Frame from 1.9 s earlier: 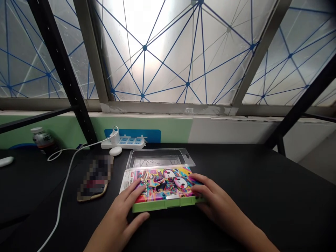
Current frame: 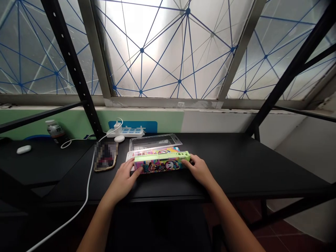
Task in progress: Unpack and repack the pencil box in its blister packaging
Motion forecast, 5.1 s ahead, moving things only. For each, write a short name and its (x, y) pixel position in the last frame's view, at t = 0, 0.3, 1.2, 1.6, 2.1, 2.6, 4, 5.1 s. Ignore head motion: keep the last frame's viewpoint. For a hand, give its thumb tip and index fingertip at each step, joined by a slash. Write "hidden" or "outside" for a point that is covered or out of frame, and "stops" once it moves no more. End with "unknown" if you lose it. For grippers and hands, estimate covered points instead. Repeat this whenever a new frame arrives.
green cartoon pencil box: (162, 164) (159, 163) (156, 163) (155, 159) (157, 164) (159, 164) (156, 144) (153, 144)
colorful printed backing card: (156, 152) (156, 152) (156, 152) (156, 152) (156, 152) (156, 152) (156, 152) (149, 142)
left hand: (141, 167)/(141, 160) (140, 164)/(137, 156) (142, 172)/(132, 152) (143, 167)/(134, 149) (138, 162)/(136, 153) (136, 160)/(138, 153) (153, 143)/(146, 140) (150, 150)/(151, 141)
right hand: (182, 159)/(182, 157) (179, 155)/(180, 154) (158, 155)/(157, 156) (159, 148)/(158, 150) (173, 176)/(168, 167) (182, 173)/(181, 152) (170, 143)/(168, 139) (157, 175)/(154, 169)

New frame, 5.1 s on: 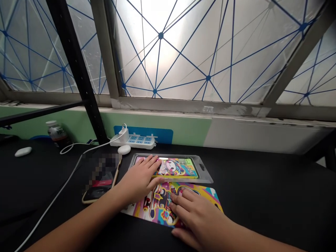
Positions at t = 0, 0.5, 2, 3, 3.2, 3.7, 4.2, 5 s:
green cartoon pencil box: (167, 167) (164, 167) (159, 170) (163, 171) (163, 171) (164, 171) (164, 177) (168, 181)
colorful printed backing card: (171, 203) (170, 205) (218, 192) (236, 180) (237, 178) (237, 178) (232, 183) (224, 188)
clear plastic blister tray: (170, 169) (167, 168) (165, 171) (171, 171) (170, 171) (172, 172) (171, 177) (175, 180)
left hand: (163, 179)/(164, 161) (161, 178)/(162, 161) (156, 170)/(156, 167) (155, 174)/(157, 164) (155, 173)/(157, 164) (156, 174)/(160, 164) (161, 184)/(163, 168) (159, 165)/(161, 159)
right hand: (173, 234)/(167, 213) (172, 250)/(161, 196) (202, 172)/(207, 177) (206, 163)/(204, 164) (205, 162)/(204, 162) (205, 162)/(205, 163) (201, 165)/(202, 167) (196, 168)/(199, 172)

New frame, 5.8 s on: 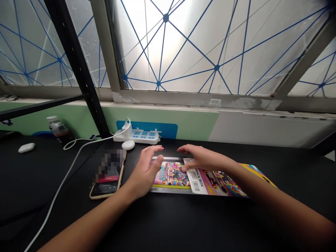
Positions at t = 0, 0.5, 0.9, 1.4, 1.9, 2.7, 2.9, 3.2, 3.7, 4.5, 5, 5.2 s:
green cartoon pencil box: (177, 176) (183, 178) (181, 175) (184, 176) (183, 176) (186, 178) (187, 178) (187, 178) (187, 179) (187, 179) (192, 182) (183, 180)
colorful printed backing card: (227, 179) (234, 183) (247, 181) (268, 186) (263, 184) (262, 185) (267, 184) (261, 185) (269, 182) (274, 181) (257, 190) (238, 188)
clear plastic blister tray: (178, 176) (185, 178) (184, 177) (188, 178) (188, 178) (190, 179) (191, 180) (191, 180) (190, 181) (191, 181) (194, 184) (185, 182)
left hand: (162, 157)/(165, 150) (173, 176)/(173, 162) (167, 174)/(166, 161) (165, 174)/(166, 163) (165, 173)/(166, 162) (168, 175)/(170, 162) (168, 176)/(169, 163) (169, 175)/(170, 163) (169, 176)/(170, 163) (171, 177)/(171, 164) (179, 179)/(180, 169) (180, 171)/(181, 167)
right hand: (182, 169)/(178, 152) (219, 167)/(226, 172) (229, 166)/(227, 167) (229, 167)/(233, 173) (223, 164)/(225, 169) (220, 164)/(221, 168) (223, 163)/(224, 167) (221, 163)/(223, 167) (227, 163)/(229, 165) (229, 163)/(231, 165) (211, 165)/(210, 163) (198, 163)/(196, 161)

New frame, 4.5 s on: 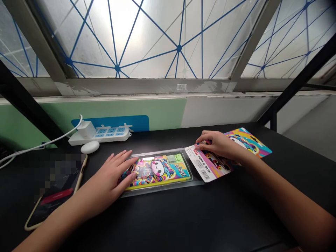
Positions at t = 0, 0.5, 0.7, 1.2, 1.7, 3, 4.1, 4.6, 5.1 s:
green cartoon pencil box: (155, 171) (158, 173) (146, 175) hidden hidden (149, 163) (145, 162) (144, 161) hidden
colorful printed backing card: (228, 154) (216, 165) (201, 167) (159, 168) (150, 173) (150, 176) (138, 144) (141, 154) (146, 160)
clear plastic blister tray: (159, 172) (160, 174) (148, 176) hidden hidden (149, 164) (145, 161) (145, 164) hidden
left hand: (136, 174)/(139, 159) (143, 174)/(147, 162) (142, 166)/(146, 160) (102, 150)/(121, 143) (133, 170)/(136, 156) (142, 170)/(139, 153) (137, 177)/(141, 156) (130, 169)/(138, 160) (133, 175)/(139, 171)
right hand: (195, 146)/(197, 147) (178, 151)/(179, 148) (166, 152)/(166, 150) (118, 158)/(121, 152) (167, 153)/(166, 145) (173, 171)/(170, 171) (165, 171)/(163, 137) (173, 158)/(165, 153) (157, 175)/(149, 159)

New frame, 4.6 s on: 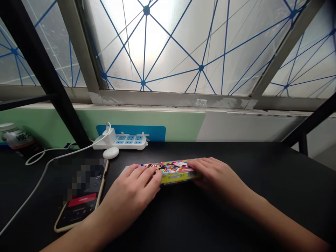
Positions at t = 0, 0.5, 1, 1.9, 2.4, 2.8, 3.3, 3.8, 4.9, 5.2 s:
green cartoon pencil box: (167, 175) hidden hidden (159, 178) (158, 172) (156, 163) (161, 161) (166, 165) (158, 165) (159, 166)
colorful printed backing card: (164, 167) (168, 174) (170, 176) (210, 176) (206, 167) (237, 165) (179, 214) (175, 206) (174, 200) (174, 200)
clear plastic blister tray: (168, 178) hidden hidden (160, 179) (160, 173) (161, 164) (165, 162) (170, 166) (165, 170) (165, 170)
left hand: (155, 183)/(162, 175) (156, 189)/(161, 186) (164, 196)/(158, 166) (164, 198)/(161, 168) (156, 183)/(152, 163) (144, 169)/(142, 159) (148, 171)/(147, 156) (152, 177)/(151, 159) (146, 166)/(145, 150) (144, 174)/(144, 163)
right hand: (195, 175)/(187, 169) (178, 192)/(170, 174) (177, 209)/(164, 177) (192, 197)/(181, 181) (180, 185)/(170, 165) (211, 164)/(190, 155) outside/(138, 230) (156, 208)/(154, 207) (175, 169)/(175, 153) (184, 171)/(178, 158)

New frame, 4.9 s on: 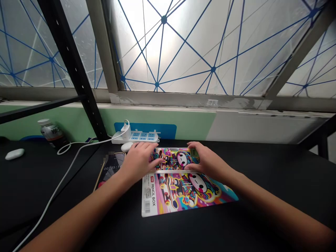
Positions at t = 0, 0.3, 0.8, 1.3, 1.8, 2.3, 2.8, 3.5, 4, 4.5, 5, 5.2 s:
green cartoon pencil box: (172, 159) (175, 159) (185, 208) (190, 209) (195, 212) (189, 202) (187, 206) (191, 207) (195, 207) (191, 203) (192, 202) (195, 203)
left hand: (162, 159)/(160, 146) (162, 165)/(162, 155) (160, 224)/(157, 195) (155, 223)/(149, 183) (157, 226)/(147, 182) (155, 217)/(152, 196) (153, 214)/(149, 186) (158, 223)/(153, 184) (156, 227)/(155, 187) (158, 225)/(153, 188) (156, 213)/(150, 180) (156, 214)/(146, 179)
right hand: (187, 164)/(187, 150) (198, 164)/(192, 152) (223, 214)/(210, 205) (227, 208)/(216, 188) (233, 192)/(217, 186) (221, 197)/(216, 176) (210, 189)/(205, 182) (176, 193)/(177, 192) (185, 212)/(178, 199) unknown

